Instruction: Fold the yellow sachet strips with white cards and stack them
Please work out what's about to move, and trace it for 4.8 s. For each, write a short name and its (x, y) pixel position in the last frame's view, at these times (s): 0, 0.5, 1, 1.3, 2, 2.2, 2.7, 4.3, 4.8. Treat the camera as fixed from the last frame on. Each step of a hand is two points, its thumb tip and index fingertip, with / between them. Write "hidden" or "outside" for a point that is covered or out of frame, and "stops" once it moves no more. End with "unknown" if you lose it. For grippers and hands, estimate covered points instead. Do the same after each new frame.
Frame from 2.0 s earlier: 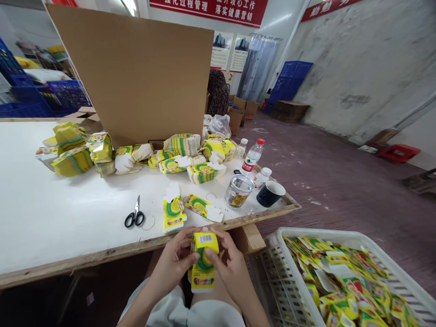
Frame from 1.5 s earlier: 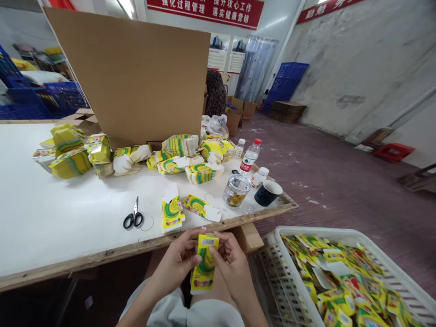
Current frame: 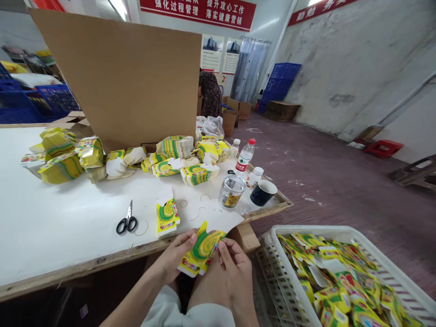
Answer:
yellow printed card package: (202, 250) (193, 266) (199, 258) (199, 256) (200, 263) (199, 268) (203, 278) (323, 260) (306, 282)
yellow printed card package: (166, 213) (166, 213) (166, 213) (166, 213) (166, 213) (166, 213) (166, 213) (164, 209) (186, 233)
left hand: (199, 234)/(207, 239) (193, 252)/(204, 257) (199, 247)/(207, 253) (200, 251)/(202, 239) (195, 261)/(191, 227) (196, 267)/(196, 232) (202, 274)/(200, 246) (184, 238)/(184, 212) (184, 260)/(198, 256)
right hand: (220, 241)/(218, 242) (212, 254)/(213, 236) (207, 248)/(203, 253) (206, 249)/(204, 248) (214, 254)/(215, 234) (213, 257)/(209, 240) (214, 252)/(207, 255) (303, 267)/(289, 258) unknown

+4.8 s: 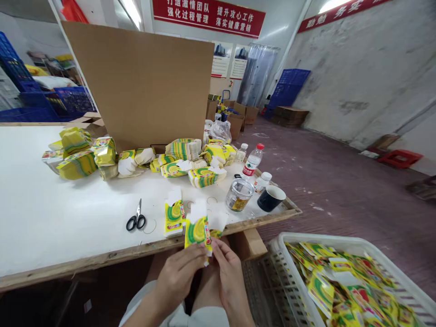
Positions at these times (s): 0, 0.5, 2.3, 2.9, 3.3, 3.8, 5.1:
yellow printed card package: (197, 233) (205, 240) (205, 269) (205, 271) (214, 279) outside outside
left hand: (194, 260)/(207, 256) (198, 259)/(205, 245) (205, 266)/(208, 247) (208, 266)/(210, 244) (210, 269)/(211, 249) (187, 267)/(200, 259) (197, 251)/(212, 267)

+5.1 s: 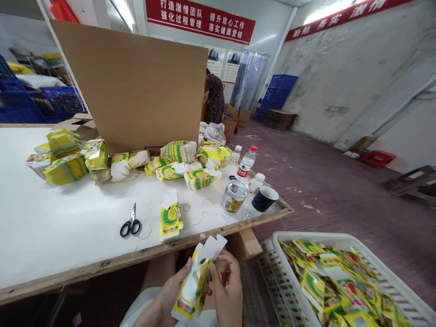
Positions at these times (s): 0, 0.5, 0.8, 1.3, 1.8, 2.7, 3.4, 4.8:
yellow printed card package: (196, 282) (196, 290) (199, 281) (204, 277) (205, 288) (205, 280) hidden hidden
yellow printed card package: (170, 218) (170, 218) (170, 218) (170, 218) (170, 218) (170, 218) (177, 218) (195, 255)
left hand: (195, 254)/(210, 270) (199, 265)/(206, 269) (199, 261)/(205, 259) (200, 270)/(198, 242) (205, 276)/(205, 246) (208, 271)/(206, 250) (179, 239)/(188, 231) (192, 248)/(185, 234)
right hand: (213, 262)/(218, 258) (213, 267)/(212, 258) (207, 265)/(203, 264) (216, 268)/(213, 249) (225, 256)/(223, 251) (210, 261)/(208, 249) (208, 239)/(203, 241) (201, 256)/(201, 256)

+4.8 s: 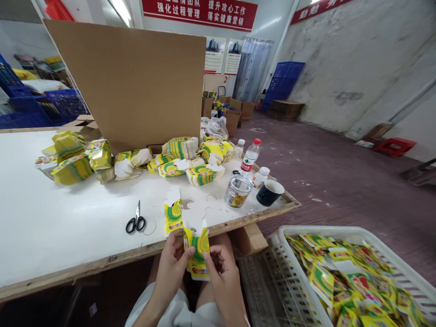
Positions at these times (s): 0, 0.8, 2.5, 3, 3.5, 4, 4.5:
yellow printed card package: (198, 251) (205, 279) hidden hidden hidden hidden hidden
yellow printed card package: (173, 213) (173, 213) (175, 213) (197, 233) (197, 260) (196, 257) (203, 261)
left hand: (194, 243)/(188, 230) (202, 278)/(200, 241) (183, 234)/(184, 211) (195, 261)/(207, 254) (196, 252)/(206, 242) (194, 241)/(197, 244) (200, 263)/(195, 234)
right hand: (204, 252)/(204, 252) (213, 255)/(210, 263) unknown

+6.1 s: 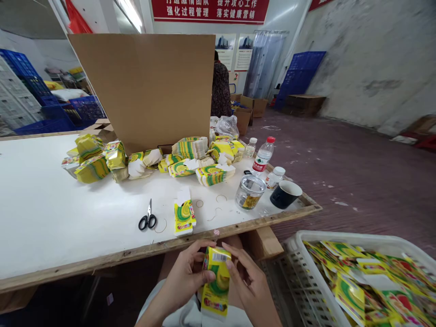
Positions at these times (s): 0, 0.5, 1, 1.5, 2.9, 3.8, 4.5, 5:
yellow printed card package: (217, 281) (390, 302) hidden hidden hidden hidden hidden hidden
yellow printed card package: (183, 214) (184, 217) (214, 247) (207, 271) (217, 290) (218, 276) (271, 255) hidden
yellow printed card package: hidden hidden (185, 216) (185, 216) (185, 216) (185, 216) (185, 216) (202, 230)
left hand: (222, 277)/(218, 248) (186, 231)/(190, 219) (201, 266)/(214, 260) (207, 268)/(220, 253) (218, 293)/(213, 247) (220, 277)/(223, 248) (208, 250)/(208, 226) (188, 247)/(202, 238)
right hand: (225, 263)/(221, 248) (280, 261)/(278, 256) (225, 250)/(218, 246) (216, 264)/(214, 259) (228, 266)/(224, 276) (220, 268)/(222, 249) (280, 264)/(282, 262) (237, 248)/(224, 245)

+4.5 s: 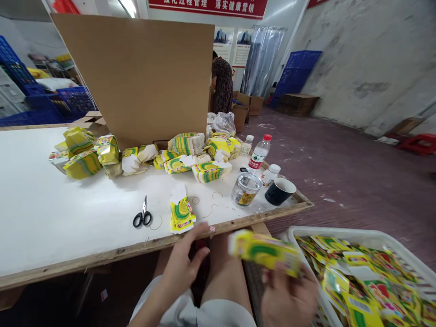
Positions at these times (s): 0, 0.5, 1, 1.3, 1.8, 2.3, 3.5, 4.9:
yellow printed card package: (181, 213) (198, 228) (205, 268) (208, 269) (215, 258) (218, 283) (212, 268) hidden
yellow printed card package: hidden (180, 212) (180, 212) (180, 212) (180, 212) (180, 212) (180, 212) (209, 261)
left hand: (204, 247)/(205, 223) (184, 244)/(198, 235) (199, 258)/(212, 244) (203, 265)/(216, 248) (215, 256)/(207, 230) (216, 288)/(214, 254) (214, 267)/(214, 237) (202, 253)/(209, 233)
right hand: (275, 259)/(277, 257) (233, 245)/(220, 241) (214, 262)/(213, 254) (218, 261)/(214, 253) (220, 257)/(223, 250) (227, 261)/(221, 267) (219, 256)/(219, 238) (221, 258)/(218, 251)

